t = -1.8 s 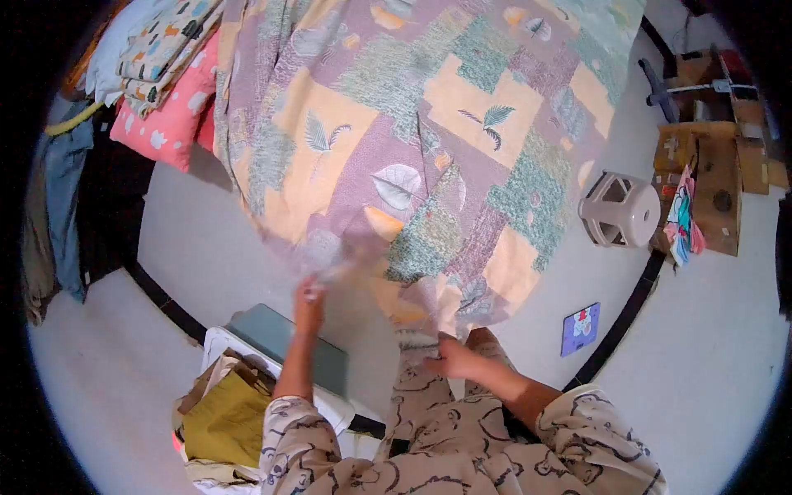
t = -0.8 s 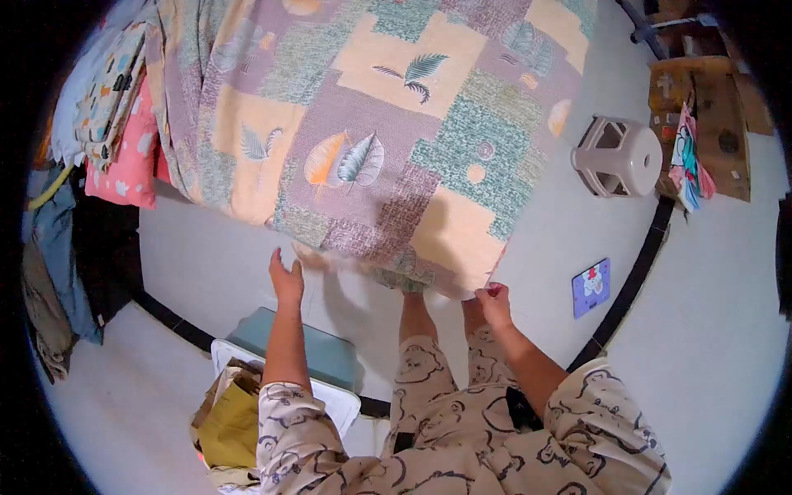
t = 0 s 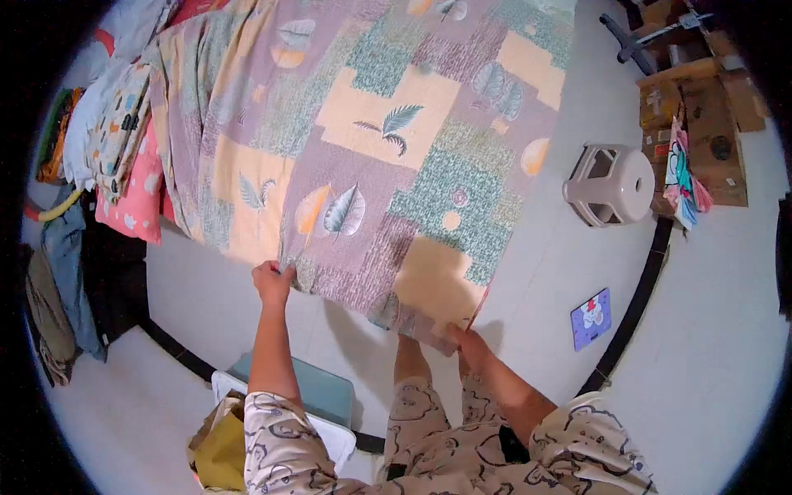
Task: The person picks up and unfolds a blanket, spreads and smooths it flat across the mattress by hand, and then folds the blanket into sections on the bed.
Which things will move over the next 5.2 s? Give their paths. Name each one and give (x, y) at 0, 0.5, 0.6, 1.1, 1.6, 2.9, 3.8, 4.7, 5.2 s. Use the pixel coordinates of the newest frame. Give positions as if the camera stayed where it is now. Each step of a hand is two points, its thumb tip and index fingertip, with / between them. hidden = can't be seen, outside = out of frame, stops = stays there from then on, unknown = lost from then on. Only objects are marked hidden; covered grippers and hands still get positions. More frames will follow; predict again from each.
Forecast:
purple, peach and green patchwork blanket: (365, 148) (361, 143) (358, 144) (347, 121) (367, 106) stops
left hand: (287, 270)/(275, 265) (290, 280)/(284, 279) (284, 279)/(278, 280) (390, 259)/(376, 220) (429, 232)/(404, 193) (505, 36)/(476, 9) (496, 27)/(470, 6) outside outside
right hand: (454, 326)/(446, 324) (467, 328)/(466, 326) (468, 326)/(475, 318) (440, 292)/(445, 246) (442, 282)/(443, 229) (521, 80)/(525, 46) (519, 5)/outside outside outside

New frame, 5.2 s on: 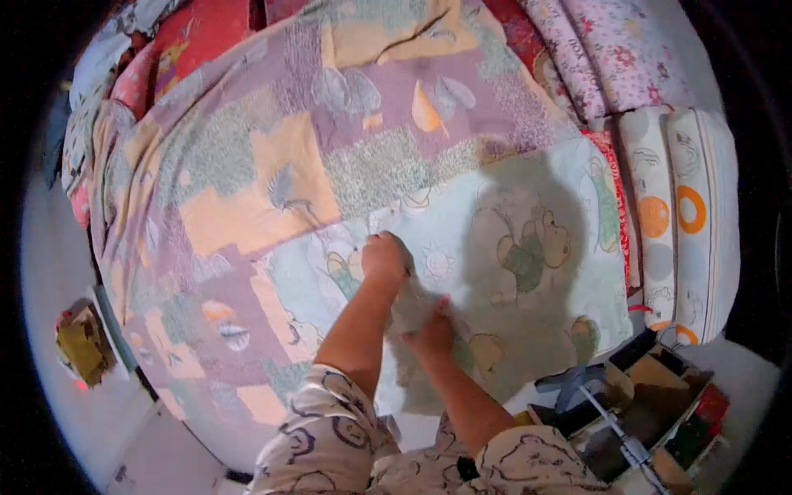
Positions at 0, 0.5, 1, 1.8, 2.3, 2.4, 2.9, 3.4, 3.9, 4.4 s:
purple, peach and green patchwork blanket: (340, 204) (340, 204) (358, 199) (336, 223) (334, 210) (339, 216) (329, 237) (345, 271) (354, 286) (338, 288)
left hand: (401, 269)/(383, 242) (400, 273)/(381, 243) (401, 272)/(380, 244) (397, 269)/(378, 246) (399, 271)/(379, 244) (399, 272)/(380, 243) (400, 271)/(380, 237) (390, 265)/(384, 231) (390, 270)/(387, 244) (406, 348)/(402, 322)
right hand: (407, 334)/(451, 295) (535, 80)/(541, 74) (587, 102)/(591, 97) (512, 80)/(526, 79) (593, 199)/(574, 183) (583, 208)/(565, 187) (469, 53)/(463, 57) (582, 320)/(566, 301) (465, 389)/(464, 381) (482, 350)/(476, 357)

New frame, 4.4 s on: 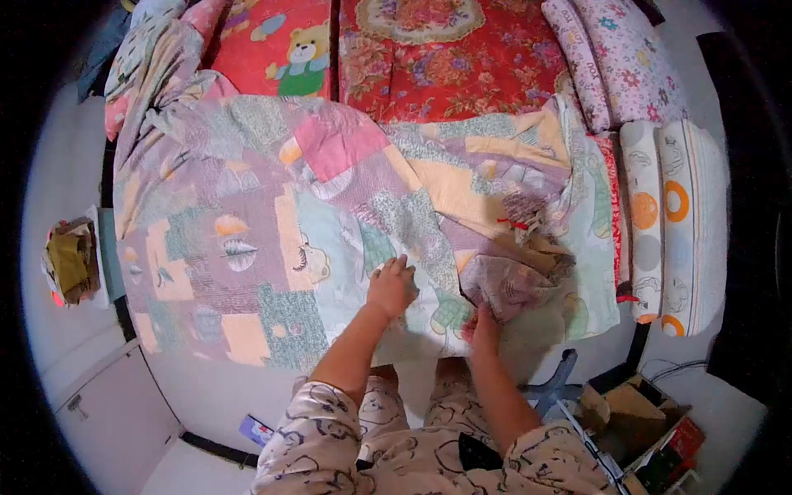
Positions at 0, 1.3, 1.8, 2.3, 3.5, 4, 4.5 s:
purple, peach and green patchwork blanket: (359, 217) (325, 246) (354, 190) (357, 109) (379, 140) (379, 187) (381, 196)
left hand: (409, 289)/(410, 262) (201, 196)/(200, 190) (147, 117)/(152, 113) unknown
right hand: (480, 301)/(473, 312) (638, 318)/(627, 308) (650, 65)/(634, 67) (727, 63)/(710, 48) (708, 150)/(696, 143) (607, 199)/(605, 199) (587, 214)/(578, 212)

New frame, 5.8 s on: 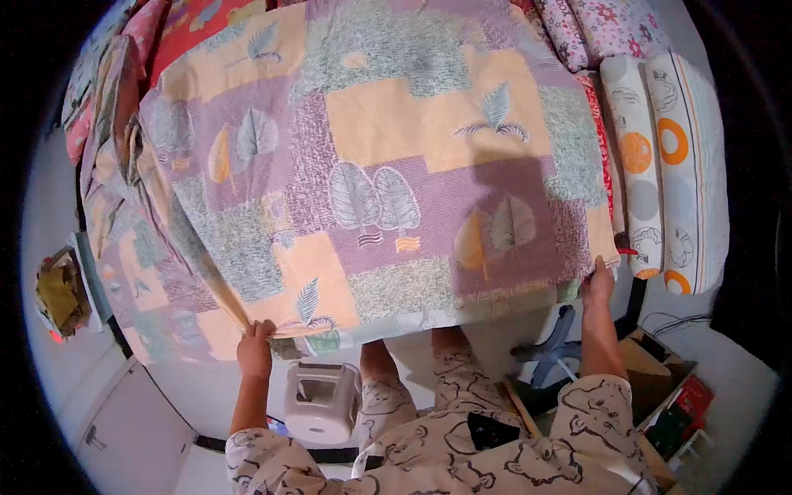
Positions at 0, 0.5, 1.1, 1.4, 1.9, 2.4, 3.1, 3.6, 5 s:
purple, peach and green patchwork blanket: (359, 192) (363, 179) (370, 152) (370, 152) (351, 161) (339, 171) (334, 192) (334, 192) (281, 190)
left hand: (263, 332)/(266, 325) (295, 309)/(295, 297) (427, 185)/(415, 157) (424, 181)/(412, 156) (423, 177)/(410, 153) (418, 175)/(409, 154) (417, 163)/(407, 152) (370, 208)/(355, 180) (179, 269)/(168, 269)
right hand: (602, 253)/(596, 253) (602, 253)/(603, 251) (544, 190)/(553, 162) (542, 74)/(544, 64) outside/(510, 10) outside (419, 143)/(408, 113) (418, 174)/(418, 146) (256, 271)/(232, 218)

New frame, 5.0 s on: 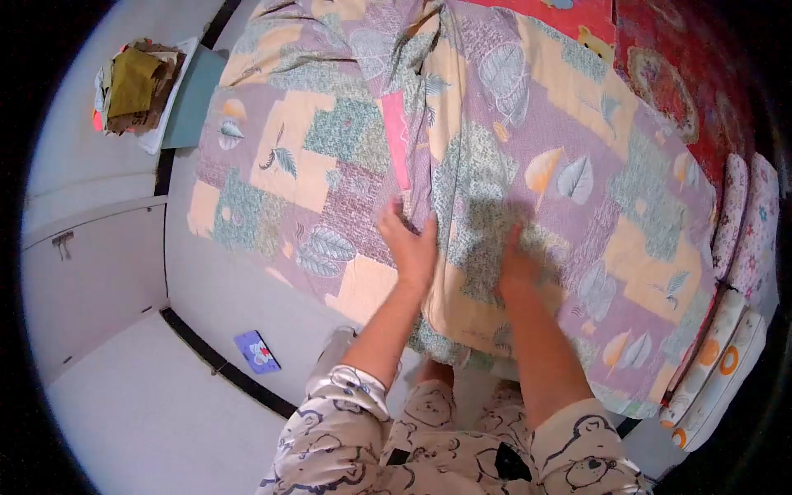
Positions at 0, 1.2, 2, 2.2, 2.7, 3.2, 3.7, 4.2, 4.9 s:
purple, peach and green patchwork blanket: (470, 186) (465, 189) (457, 187) (437, 177) (442, 188) (444, 191) (436, 200) (442, 183) (434, 174)
left hand: (430, 215)/(408, 201) (445, 222)/(450, 201) (419, 104)/(422, 104) (286, 132)/(296, 116) (265, 233)/(267, 232) (209, 199)/(217, 200) (253, 233)/(261, 233) (242, 235)/(254, 234) (278, 240)/(270, 218)
right hand: (502, 280)/(522, 222) (498, 286)/(523, 223) (499, 283)/(525, 224) (498, 282)/(523, 222) (500, 286)/(525, 222) (499, 287)/(527, 221) (496, 287)/(524, 220) (418, 319)/(428, 299) (424, 306)/(431, 289)

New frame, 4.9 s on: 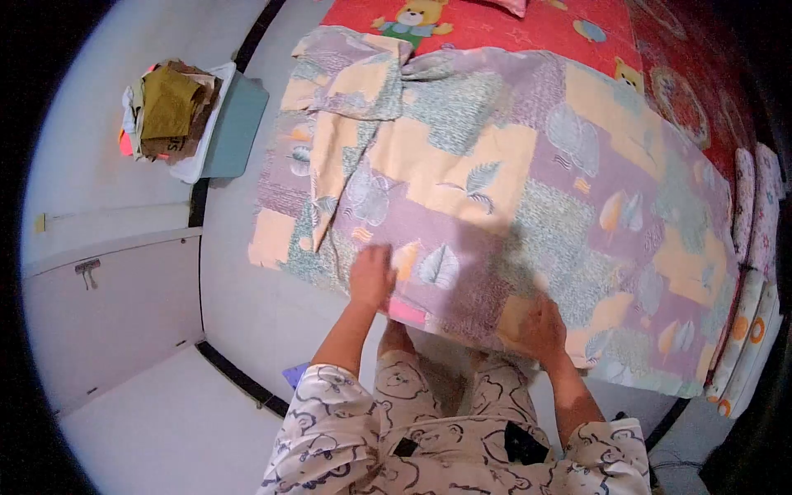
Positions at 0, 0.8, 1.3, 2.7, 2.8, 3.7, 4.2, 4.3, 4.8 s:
purple, peach and green patchwork blanket: (489, 198) (489, 198) (424, 184) (427, 205) (426, 200) (435, 188) stops
left hand: (385, 267)/(378, 246) (360, 214)/(360, 204) (268, 106)/(275, 102) (317, 238)/(314, 217) (307, 252)/(301, 230) (309, 255)/(307, 240) (261, 191)/(272, 184) (259, 196)/(272, 188) (269, 165)/(283, 149)
right hand: (527, 317)/(532, 301) (395, 192)/(416, 173) (393, 194)/(412, 172) (398, 195)/(417, 172) (398, 194)/(417, 172) (286, 187)/(309, 167) (286, 188)/(310, 166) (286, 188)/(309, 167) (293, 184)/(314, 169)

